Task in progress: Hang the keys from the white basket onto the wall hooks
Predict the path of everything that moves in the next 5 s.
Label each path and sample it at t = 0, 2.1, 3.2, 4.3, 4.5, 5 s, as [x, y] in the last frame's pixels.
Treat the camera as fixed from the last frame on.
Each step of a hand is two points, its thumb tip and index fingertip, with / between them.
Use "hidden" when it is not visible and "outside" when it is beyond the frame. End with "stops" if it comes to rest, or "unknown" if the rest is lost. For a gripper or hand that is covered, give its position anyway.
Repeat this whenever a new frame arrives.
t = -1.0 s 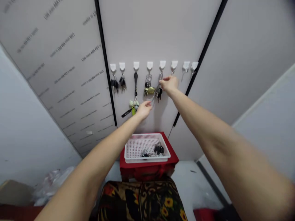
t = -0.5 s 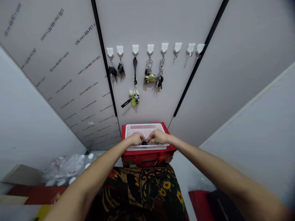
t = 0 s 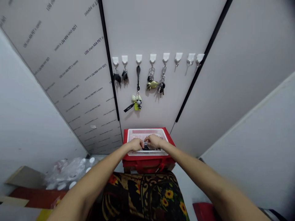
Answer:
round black key on metal clip: [146, 147] [144, 148] [160, 106] [172, 84] stops
left hand: [139, 150]/[144, 149] [143, 147]/[144, 146] [165, 93]/[163, 90] [156, 114]/[155, 111] [155, 127]/[155, 124] [154, 141]/[154, 138]
right hand: [150, 144]/[145, 142] [148, 146]/[146, 147] [164, 96]/[164, 96] [179, 84]/[177, 81] [165, 123]/[162, 124] [160, 140]/[161, 141]

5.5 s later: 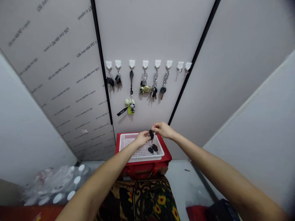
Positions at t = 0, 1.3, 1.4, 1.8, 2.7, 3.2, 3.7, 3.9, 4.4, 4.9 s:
small black keys on ring: [151, 134] [175, 84] stops
black key with black fob: [153, 149] [153, 149] [153, 149] [152, 149] [183, 90] [186, 81] [183, 84] stops
left hand: [151, 139]/[154, 136] [164, 101]/[163, 95] [159, 109]/[159, 103] [148, 138]/[149, 134] [166, 120]/[167, 115] [155, 117]/[156, 113] [143, 116]/[143, 111] [133, 108]/[130, 100] [125, 82]/[109, 54] [110, 85]/[103, 78]
right hand: [152, 130]/[153, 132] [181, 77]/[179, 79] [179, 85]/[177, 85] [151, 146]/[150, 146] [187, 84]/[186, 86] [190, 73]/[189, 75] unknown

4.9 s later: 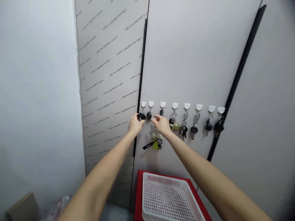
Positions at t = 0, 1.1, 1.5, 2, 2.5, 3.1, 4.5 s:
bunch of black-headed keys: [142, 117] [139, 108] [140, 109] [149, 105] [160, 184] hidden [161, 187]
small bunch of black and silver keys: [149, 116] [152, 110] [162, 173] [165, 197] [165, 197] [165, 197] hidden
green charm keychain with black strap: [157, 141] [157, 141] [157, 141] [157, 141] [157, 136] [179, 191] [181, 187]
keys with gold charm: [174, 125] [174, 125] [174, 125] [174, 125] [174, 125] [174, 125] [181, 123]
left hand: [144, 121]/[139, 114] [142, 107]/[140, 106] [143, 108]/[141, 109] [148, 103]/[151, 102] [159, 183]/[164, 180] unknown
right hand: [152, 119]/[154, 116] [153, 112]/[154, 113] [166, 175]/[165, 177] [167, 176]/[166, 180] [163, 118]/[161, 120] [177, 164]/[175, 169] [187, 120]/[186, 124]

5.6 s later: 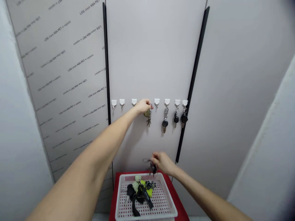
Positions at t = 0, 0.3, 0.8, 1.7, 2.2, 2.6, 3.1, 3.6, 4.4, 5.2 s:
keys with gold charm: [148, 115] [148, 133] [139, 178] [139, 202] [137, 204] hidden hidden hidden hidden hidden
bunch of keys on metal clip: [153, 167] [150, 189] [153, 206] [153, 206] [153, 206] hidden hidden hidden hidden hidden
round black key on metal clip: [165, 123] [165, 123] [165, 123] [164, 122] [167, 121] [149, 178] [149, 184] hidden hidden hidden
small black keys on ring: [176, 118] [176, 118] [176, 118] [176, 118] [176, 118] [176, 118] [178, 117] [178, 114] [179, 111] [178, 103]
black key with black fob: [184, 118] [184, 118] [184, 118] [184, 118] [184, 118] [184, 118] [184, 118] [184, 118] [187, 111] [185, 104]
left hand: [150, 109]/[150, 107] [147, 127]/[147, 125] [137, 174]/[139, 173] [132, 196]/[138, 196] [133, 194]/[138, 193] [155, 188]/[156, 174] [149, 188]/[151, 180] [149, 189]/[151, 184] [148, 192]/[151, 186] [146, 194]/[149, 188]
right hand: [152, 159]/[153, 164] [150, 183]/[149, 186] [156, 185]/[154, 185] [164, 116]/[166, 116] [168, 114]/[167, 117] [151, 176]/[148, 179] [177, 119]/[182, 116] [177, 118]/[178, 117] [187, 108]/[187, 108] [180, 97]/[177, 97]

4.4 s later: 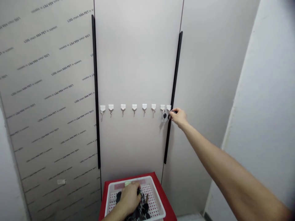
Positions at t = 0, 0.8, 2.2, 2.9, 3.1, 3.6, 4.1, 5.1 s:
small black keys on ring: [164, 115] [163, 108] hidden hidden hidden hidden hidden hidden
black key with black fob: [170, 115] [168, 109] hidden hidden hidden hidden hidden hidden
left hand: [137, 196]/[140, 190] [136, 199]/[138, 192] [123, 202]/[124, 193] [117, 136]/[121, 155] [117, 140]/[121, 160] [128, 190]/[127, 194] [135, 202]/[136, 200] [100, 147]/[105, 146]
right hand: [171, 113]/[170, 112] [164, 103]/[162, 102] [142, 202]/[141, 203] [136, 135]/[134, 151] [134, 139]/[133, 155] [134, 191]/[135, 192] [135, 194]/[135, 197] [105, 144]/[108, 144]

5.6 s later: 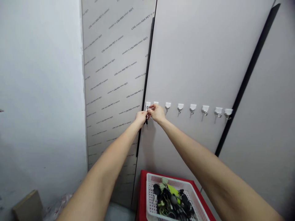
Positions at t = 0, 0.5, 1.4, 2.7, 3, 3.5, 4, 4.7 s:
black key with black fob: hidden hidden hidden [179, 167] [167, 154] [155, 130] [151, 122] [152, 116]
left hand: [148, 111]/[149, 116] [147, 114]/[149, 118] [153, 142]/[151, 136] [178, 172]/[178, 170] [161, 151]/[162, 152] [151, 129]/[153, 129] [148, 123]/[150, 121] [147, 121]/[149, 118]
right hand: [148, 110]/[149, 108] [149, 114]/[147, 112] [185, 197]/[181, 195] [180, 156]/[178, 157] [173, 153]/[170, 151] [158, 131]/[157, 131] [155, 122]/[153, 124] [156, 112]/[156, 114]

